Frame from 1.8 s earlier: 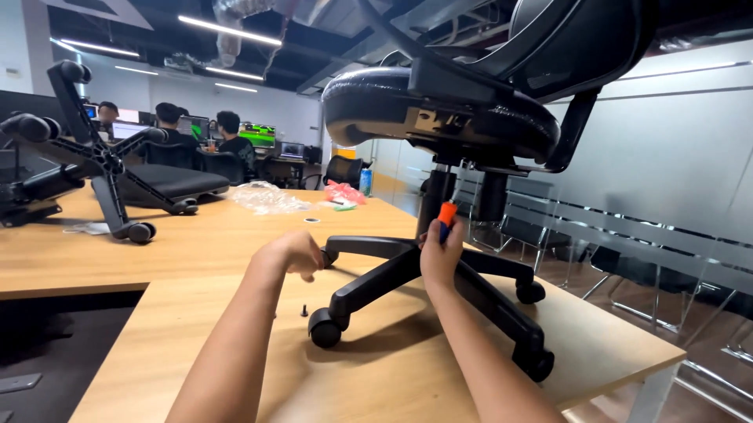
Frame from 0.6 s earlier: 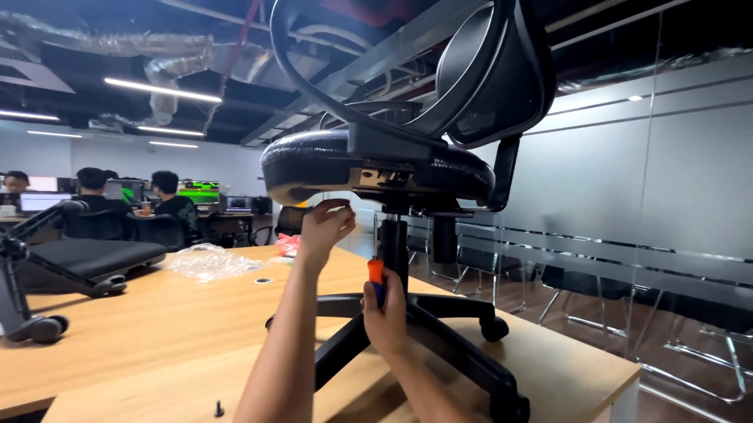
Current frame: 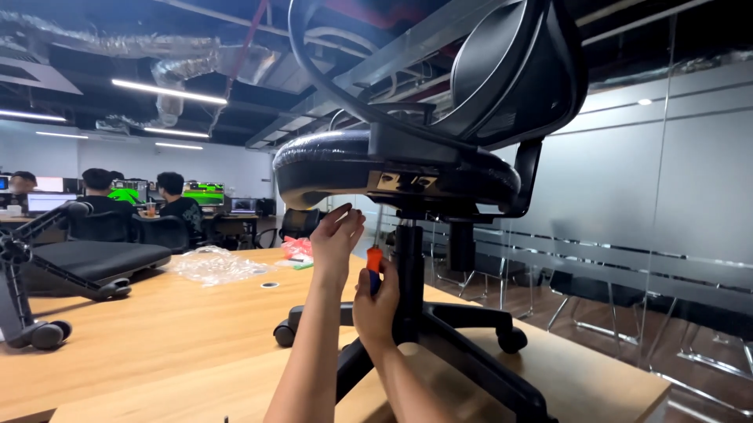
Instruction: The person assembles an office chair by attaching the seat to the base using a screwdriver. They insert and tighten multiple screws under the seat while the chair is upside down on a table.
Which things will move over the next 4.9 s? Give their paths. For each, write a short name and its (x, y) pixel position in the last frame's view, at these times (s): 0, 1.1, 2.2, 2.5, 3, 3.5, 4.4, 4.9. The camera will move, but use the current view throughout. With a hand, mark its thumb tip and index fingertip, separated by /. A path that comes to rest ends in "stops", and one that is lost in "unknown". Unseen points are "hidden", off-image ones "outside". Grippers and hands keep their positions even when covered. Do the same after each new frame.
orange and blue screwdriver: (374, 260) (358, 261) (356, 255) (357, 251) (362, 253) (358, 255) stops
left hand: (352, 215)/(350, 208) (359, 197)/(364, 194) (356, 189)/(364, 193) (356, 190)/(363, 192) (359, 201)/(366, 197) (363, 208)/(367, 203) stops
right hand: (365, 269)/(372, 257) (350, 272)/(360, 259) (345, 266)/(354, 251) (349, 264)/(358, 248) (362, 262)/(362, 254) (359, 262)/(354, 256) (359, 268)/(347, 265) (357, 269)/(350, 268)

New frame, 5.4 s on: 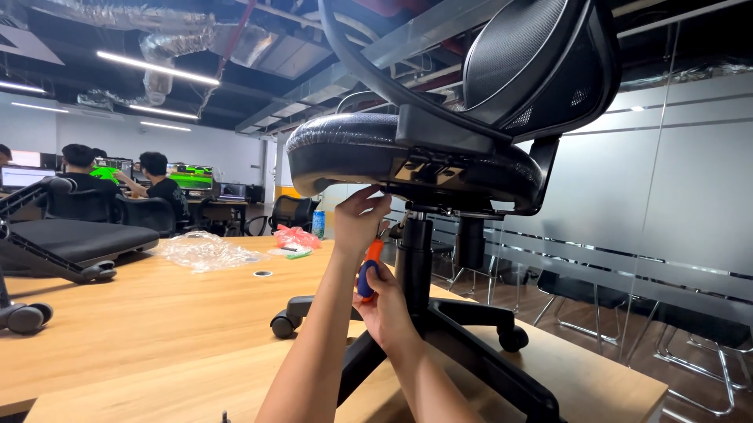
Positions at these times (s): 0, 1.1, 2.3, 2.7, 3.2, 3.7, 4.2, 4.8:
left hand: (387, 198)/(382, 187) (384, 198)/(394, 200) (381, 200)/(386, 194) (382, 198)/(382, 190) (383, 189)/(381, 182) (369, 185)/(369, 179) (337, 174)/(273, 148) (327, 164)/(285, 123)
right hand: (370, 266)/(363, 262) (380, 260)/(370, 258) (372, 261)/(366, 253) (380, 260)/(368, 254) (379, 258)/(367, 258) (373, 248)/(368, 239) (373, 219)/(383, 192) (377, 212)/(381, 186)

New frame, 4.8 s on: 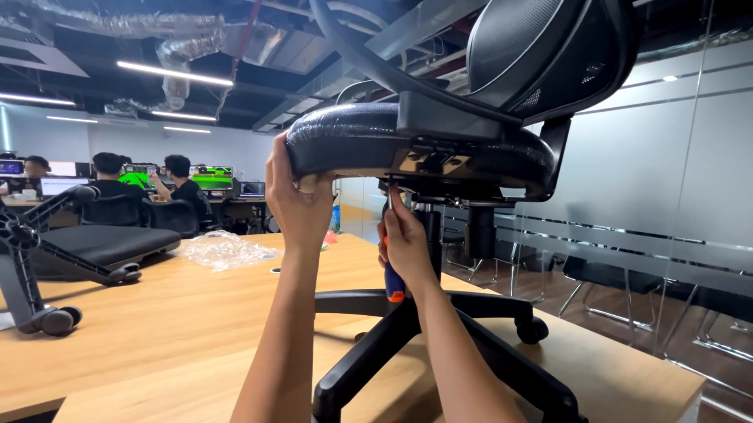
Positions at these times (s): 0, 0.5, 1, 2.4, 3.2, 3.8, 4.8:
left hand: (332, 167)/(285, 128) (331, 165)/(282, 126) (380, 197)/(391, 209) (388, 194)/(390, 187) (389, 191)/(384, 185) (390, 194)/(391, 189) (385, 185)/(387, 183)
right hand: (386, 213)/(390, 186) (386, 212)/(391, 185) (384, 212)/(383, 193) (394, 249)/(379, 248) (384, 257)/(380, 257) (387, 257)/(373, 253) (382, 260)/(375, 260)

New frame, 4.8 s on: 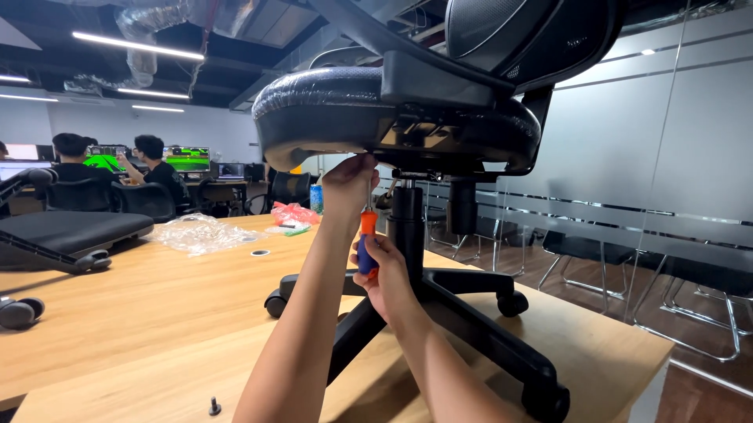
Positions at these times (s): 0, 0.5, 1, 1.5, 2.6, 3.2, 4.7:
orange and blue screwdriver: (368, 223) (370, 224) (367, 227) (387, 241) (376, 247) (403, 223) (407, 203)
small black screw: (368, 155) (368, 152) (366, 155) hidden hidden (239, 143) (252, 137)
left hand: (370, 159)/(372, 157) (368, 157)/(367, 157) (367, 162)/(365, 162) (320, 165)/(328, 169) (294, 172)/(281, 189) (307, 144)/(258, 143) (322, 143)/(272, 136)
right hand: (369, 236)/(362, 236) (375, 236)/(361, 240) (364, 232)/(352, 228) (369, 240)/(370, 251) (367, 247)/(377, 240) (392, 214)/(393, 215) (399, 175)/(389, 197)

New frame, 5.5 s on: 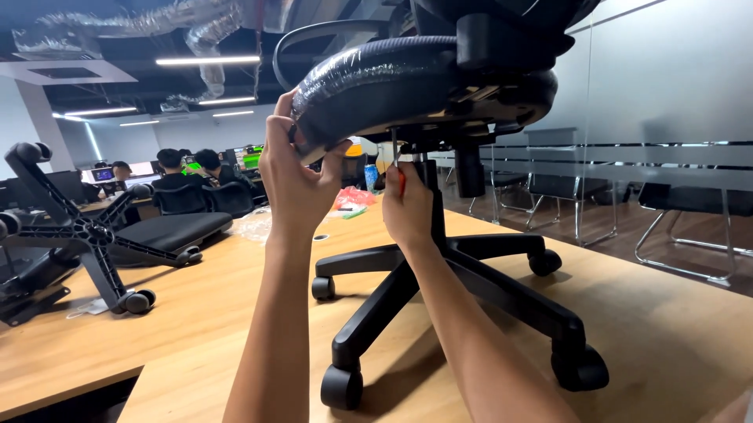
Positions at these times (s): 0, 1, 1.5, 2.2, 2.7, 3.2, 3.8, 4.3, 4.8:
orange and blue screwdriver: (399, 180) (381, 198) (394, 194) (390, 204) (382, 205) stops
small black screw: (392, 129) (392, 129) (392, 129) hidden hidden hidden (377, 140) stops
left hand: (346, 140)/(303, 116) (298, 151)/(260, 155) (356, 159)/(361, 151) (359, 139)/(371, 139) (362, 141)/(374, 142) (366, 145)/(375, 143) (367, 142)/(374, 144) (369, 149)/(376, 148) (377, 154)/(379, 149)
right hand: (391, 169)/(388, 171) (383, 176)/(371, 185) (388, 190)/(381, 183) (379, 203)/(384, 194) (376, 203)/(379, 196) (376, 206)/(379, 198) (376, 204)/(377, 198) (379, 199)/(376, 200) (370, 213)/(386, 206)

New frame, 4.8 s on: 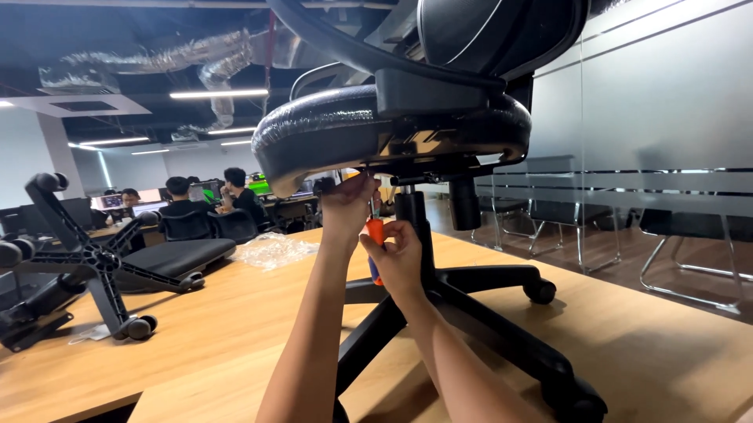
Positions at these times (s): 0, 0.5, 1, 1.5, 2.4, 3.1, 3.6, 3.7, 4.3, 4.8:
right hand: (364, 236)/(379, 228) (373, 237)/(375, 229) (372, 244)/(373, 241) (383, 244)/(372, 244) (383, 243)/(365, 247) (372, 248)/(374, 246) (370, 250)/(375, 252) (383, 244)/(372, 254) (389, 239)/(367, 248) (386, 242)/(377, 251)

